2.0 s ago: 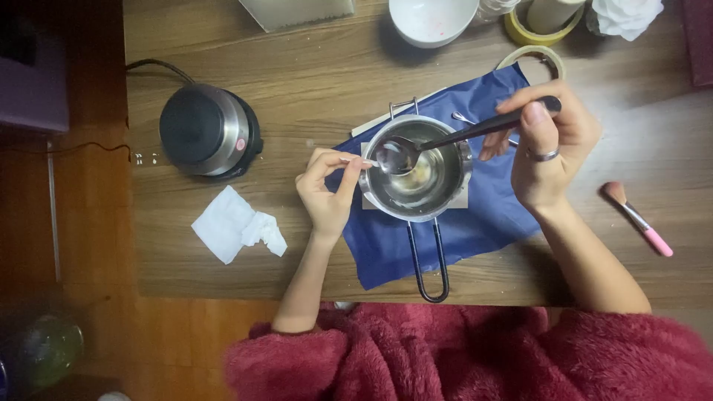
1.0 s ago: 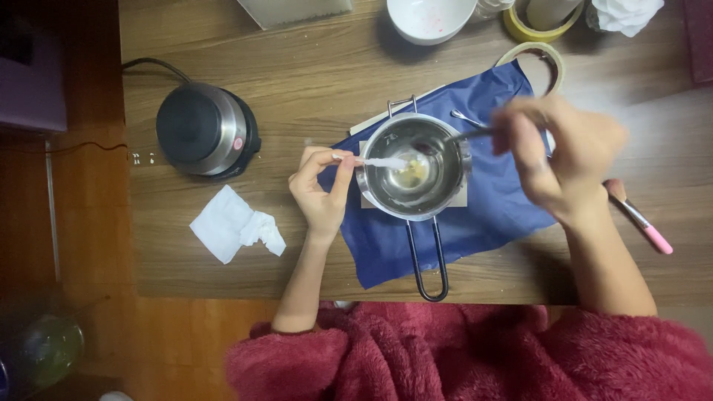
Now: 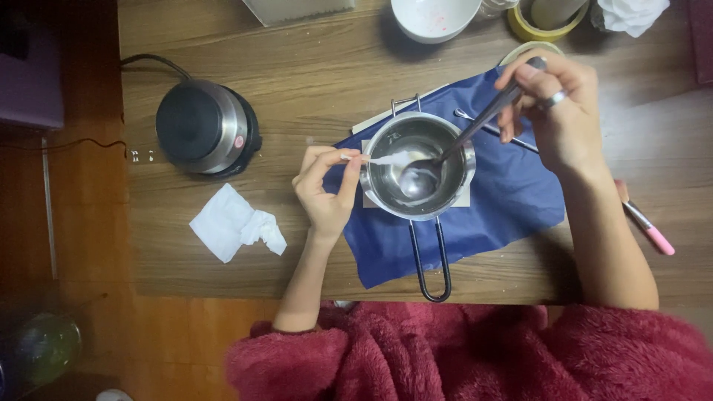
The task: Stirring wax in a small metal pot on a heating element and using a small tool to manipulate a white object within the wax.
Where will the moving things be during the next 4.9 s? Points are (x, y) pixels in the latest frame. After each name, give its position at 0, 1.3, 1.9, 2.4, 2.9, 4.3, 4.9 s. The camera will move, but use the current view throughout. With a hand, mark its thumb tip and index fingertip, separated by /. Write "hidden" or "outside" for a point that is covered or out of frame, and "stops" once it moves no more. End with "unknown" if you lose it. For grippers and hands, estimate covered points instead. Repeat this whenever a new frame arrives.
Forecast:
long metal spoon: (472, 129) (465, 125) (461, 128) (450, 142) (492, 126) (483, 110) (482, 110)
white wax flower on a stick: (379, 160) (370, 156) (350, 165) (364, 149) (374, 154) (369, 153) (368, 154)
left hand: (355, 155)/(356, 157) (332, 150)/(335, 146) (325, 149)/(320, 145) (328, 150)/(322, 147) (347, 147)/(343, 151) stops
right hand: (518, 72)/(498, 87) (488, 98)/(476, 110) (489, 95)/(476, 107) (478, 97)/(468, 112) (546, 75)/(527, 85) (555, 68)/(536, 79) (554, 69)/(534, 80)

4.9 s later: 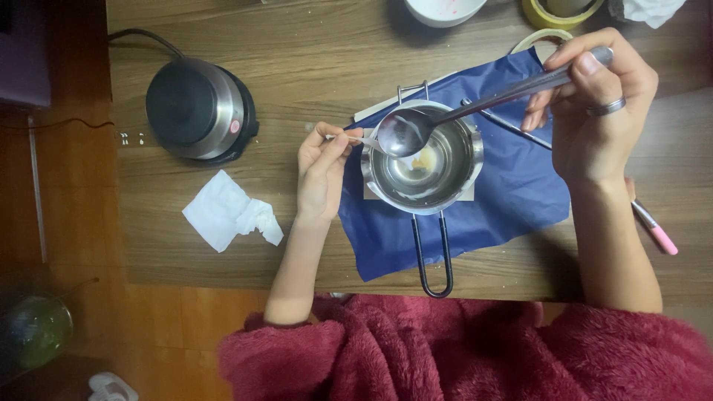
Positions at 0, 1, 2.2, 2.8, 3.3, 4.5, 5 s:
long metal spoon: (495, 99) (496, 100) (496, 100) (499, 99) (515, 90) (498, 101) (497, 104)
right hand: (576, 57)/(552, 69) (580, 58)/(554, 68) (578, 60)/(552, 70) (580, 60)/(555, 70) (606, 45)/(581, 56) (580, 58)/(554, 68) (576, 65)/(550, 75)

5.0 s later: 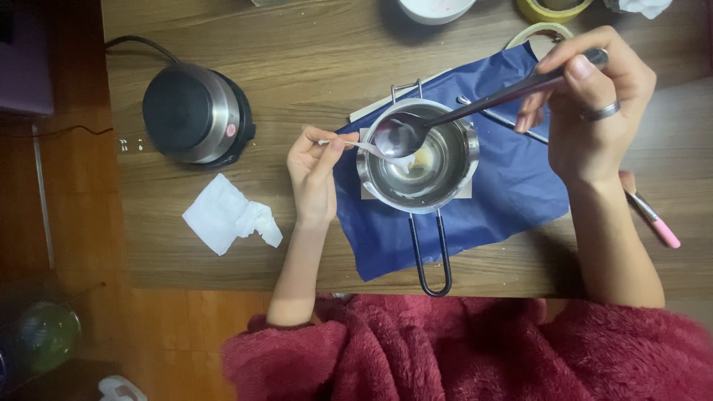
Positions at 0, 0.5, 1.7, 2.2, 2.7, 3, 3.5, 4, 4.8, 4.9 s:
long metal spoon: (490, 100) (492, 106) (503, 92) (525, 77) (537, 78) (519, 90) (477, 120) (474, 143) (515, 94) (503, 98)
left hand: (339, 140)/(335, 142) (340, 141)/(335, 140) (330, 140)/(325, 138) (328, 140)/(320, 139) (336, 147)/(328, 144) (348, 145)/(343, 146) (354, 143)/(348, 148) (348, 141)/(343, 146) (339, 141)/(333, 142) (338, 142)/(332, 142)
right hand: (567, 59)/(543, 69) (569, 72)/(549, 78) (593, 48)/(571, 55) (619, 29)/(590, 44) (635, 29)/(606, 42) (605, 45)/(586, 57) (545, 93)/(526, 97) (539, 142)/(510, 135) (599, 64)/(573, 73) (555, 57)/(534, 70)

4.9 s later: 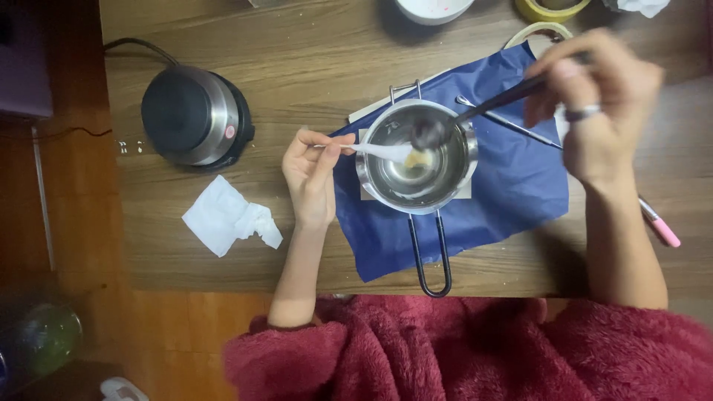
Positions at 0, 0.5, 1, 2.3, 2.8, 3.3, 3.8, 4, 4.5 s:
long metal spoon: (501, 98) (454, 120) (456, 117) (503, 98) (499, 101) (510, 97) (517, 96) (518, 94) (490, 100)
left hand: (336, 144)/(331, 143) (331, 148)/(325, 145) (327, 144)/(323, 137) (334, 140)/(335, 133) (329, 140)/(325, 140) (343, 144)/(337, 149) (356, 147)/(345, 152) (352, 146)/(345, 152) (361, 148)/(354, 155)
right hand: (553, 57)/(532, 70) (490, 74)/(478, 90) (491, 75)/(478, 90) (558, 37)/(539, 56) (553, 41)/(533, 60) (570, 34)/(549, 54) (580, 35)/(561, 51) (584, 32)/(563, 49) (553, 41)/(536, 59)

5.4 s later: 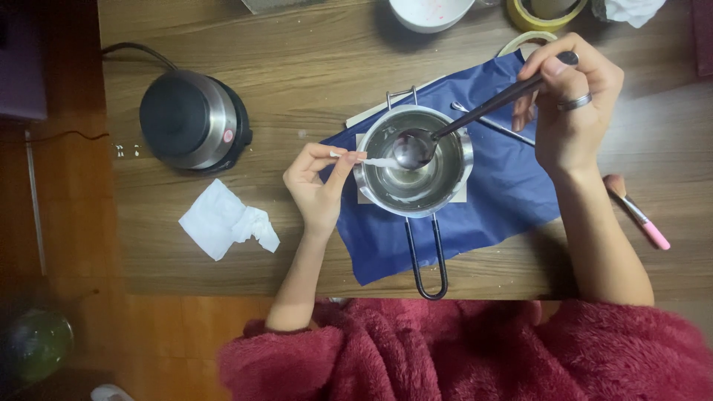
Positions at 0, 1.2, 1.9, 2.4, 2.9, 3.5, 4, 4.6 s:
long metal spoon: (486, 108) (503, 90) (506, 94) (506, 93) (509, 95) (503, 89) (464, 116) (459, 123)
white wax flower on a stick: (373, 162) (368, 163) (371, 159) (365, 162) (364, 158) (362, 142) (331, 110) (343, 143)
left hand: (352, 149)/(343, 159) (336, 144)/(333, 148) (338, 144)/(335, 147) (332, 141)/(327, 141) (327, 140)/(323, 149) (334, 145)/(316, 163) (325, 144)/(328, 128) (339, 150)/(339, 147)
right hand: (545, 62)/(525, 77) (585, 36)/(559, 51) (584, 36)/(558, 55) (581, 39)/(558, 59) (588, 40)/(562, 61) (568, 35)/(551, 50) (508, 69)/(495, 82) (498, 76)/(485, 90)

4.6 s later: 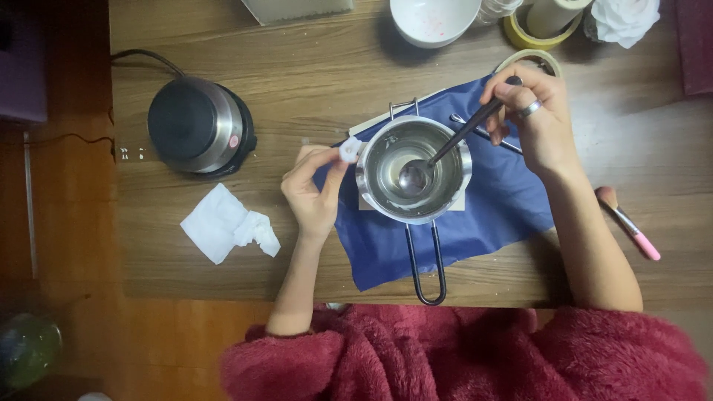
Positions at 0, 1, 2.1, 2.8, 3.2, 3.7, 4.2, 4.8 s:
long metal spoon: (460, 134) (443, 147) stops
white wax flower on a stick: (349, 150) (364, 181) (368, 171) (368, 189) (396, 209) (403, 216) (402, 215) (403, 210)
left hand: (344, 157)/(344, 154) (363, 174)/(365, 166) (364, 174)/(361, 172) (379, 195)/(377, 197) (397, 203)/(397, 194) (401, 211)/(399, 203) (402, 208)/(399, 203) (398, 204)/(399, 200)
right hand: (498, 90)/(485, 103) (462, 112)/(450, 123) (477, 98)/(468, 100) (400, 194)/(403, 176) (400, 217)/(404, 191) (392, 227)/(390, 202) (394, 226)/(394, 204) (394, 221)/(396, 201)

